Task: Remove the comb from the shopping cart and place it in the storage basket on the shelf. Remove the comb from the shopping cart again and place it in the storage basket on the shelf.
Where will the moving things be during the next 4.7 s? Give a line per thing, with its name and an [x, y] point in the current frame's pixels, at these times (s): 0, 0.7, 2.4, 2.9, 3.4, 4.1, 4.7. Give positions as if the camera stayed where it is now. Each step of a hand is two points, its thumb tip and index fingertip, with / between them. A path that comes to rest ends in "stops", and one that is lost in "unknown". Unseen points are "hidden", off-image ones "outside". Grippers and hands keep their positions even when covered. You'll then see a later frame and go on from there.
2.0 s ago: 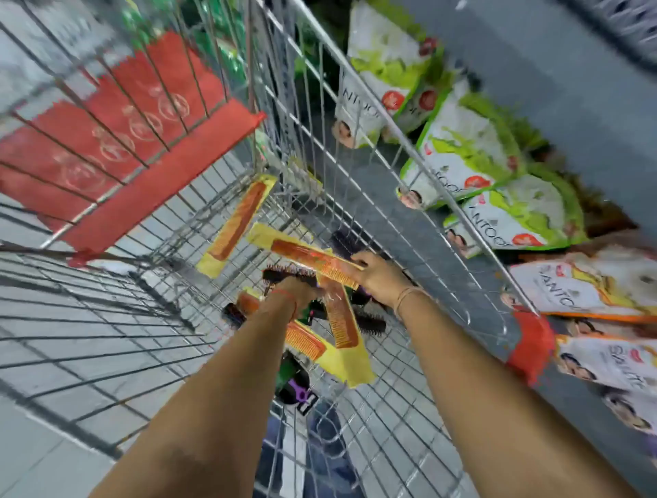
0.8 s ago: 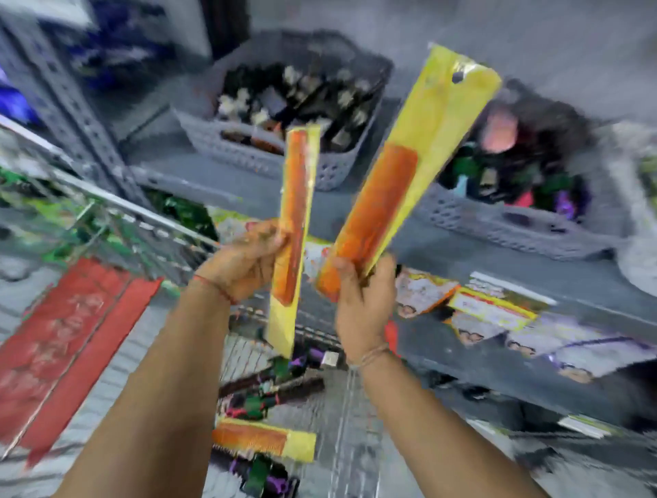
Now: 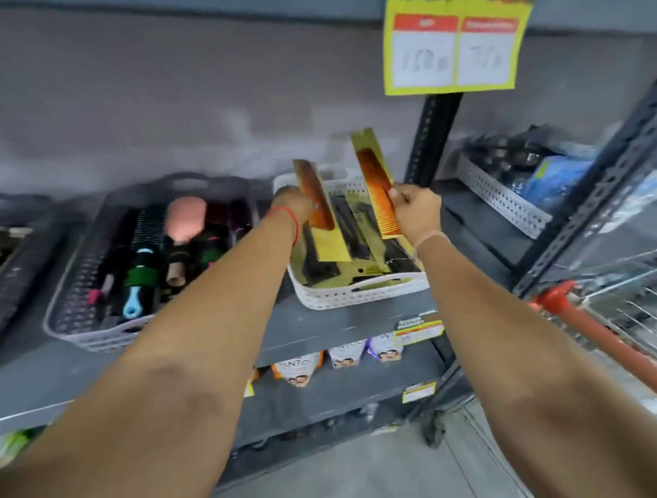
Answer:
orange comb in yellow sleeve: [378, 185] [365, 235] hidden hidden hidden hidden hidden
orange comb in yellow sleeve: [320, 211] [322, 240] hidden hidden hidden hidden hidden
orange comb in yellow sleeve: hidden hidden outside outside outside [171, 223] [331, 230]
orange comb in yellow sleeve: hidden hidden outside outside outside [267, 195] [377, 221]
left hand: [312, 206]/[303, 203] [303, 214]/[294, 208] outside unknown
right hand: [394, 190]/[391, 188] [372, 205]/[382, 197] outside outside outside [280, 205]/[289, 209] [388, 232]/[384, 222]

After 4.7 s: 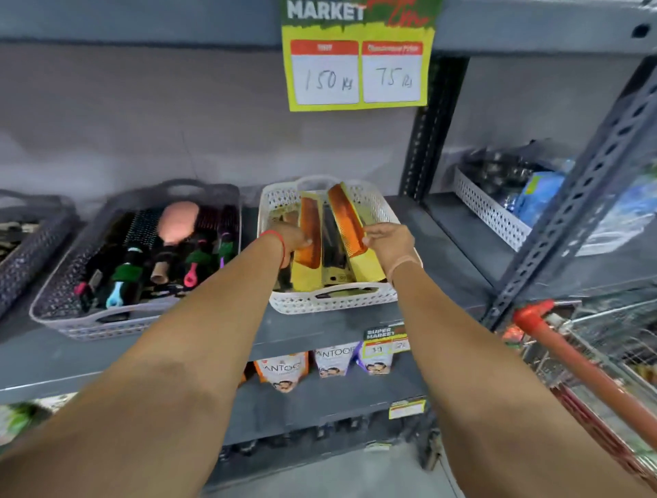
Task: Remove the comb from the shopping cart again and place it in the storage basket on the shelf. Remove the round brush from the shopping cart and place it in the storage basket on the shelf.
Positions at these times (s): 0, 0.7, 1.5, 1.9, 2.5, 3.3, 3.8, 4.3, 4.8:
black and pink round brush: outside outside outside outside outside outside outside outside [96, 222]
black and purple round brush: outside outside outside outside outside outside outside outside [163, 217]
left hand: [306, 243]/[298, 236] [287, 225]/[278, 230] outside outside outside outside outside outside [105, 248]/[114, 236]
right hand: [362, 242]/[359, 232] [359, 227]/[361, 234] outside outside outside outside outside outside [173, 218]/[168, 245]

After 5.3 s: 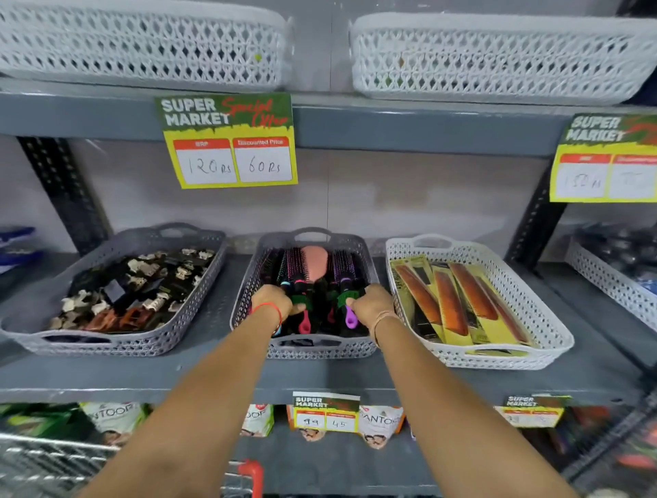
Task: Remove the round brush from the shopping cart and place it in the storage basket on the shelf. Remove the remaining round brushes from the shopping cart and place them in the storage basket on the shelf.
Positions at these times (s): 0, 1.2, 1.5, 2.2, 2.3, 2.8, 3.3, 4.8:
black and pink round brush: [299, 287] hidden hidden hidden hidden hidden hidden [267, 277]
black and purple round brush: [346, 287] hidden hidden hidden hidden hidden hidden [350, 274]
black and purple round brush: outside outside outside outside outside outside [93, 463] [291, 286]
black and purple round brush: outside outside outside outside outside outside [171, 416] [332, 286]
left hand: [304, 296]/[279, 303] outside outside outside outside outside outside/[136, 483] [295, 307]/[280, 295]
right hand: [350, 302]/[362, 296] outside outside outside outside outside [160, 449]/[154, 441] [338, 307]/[337, 291]

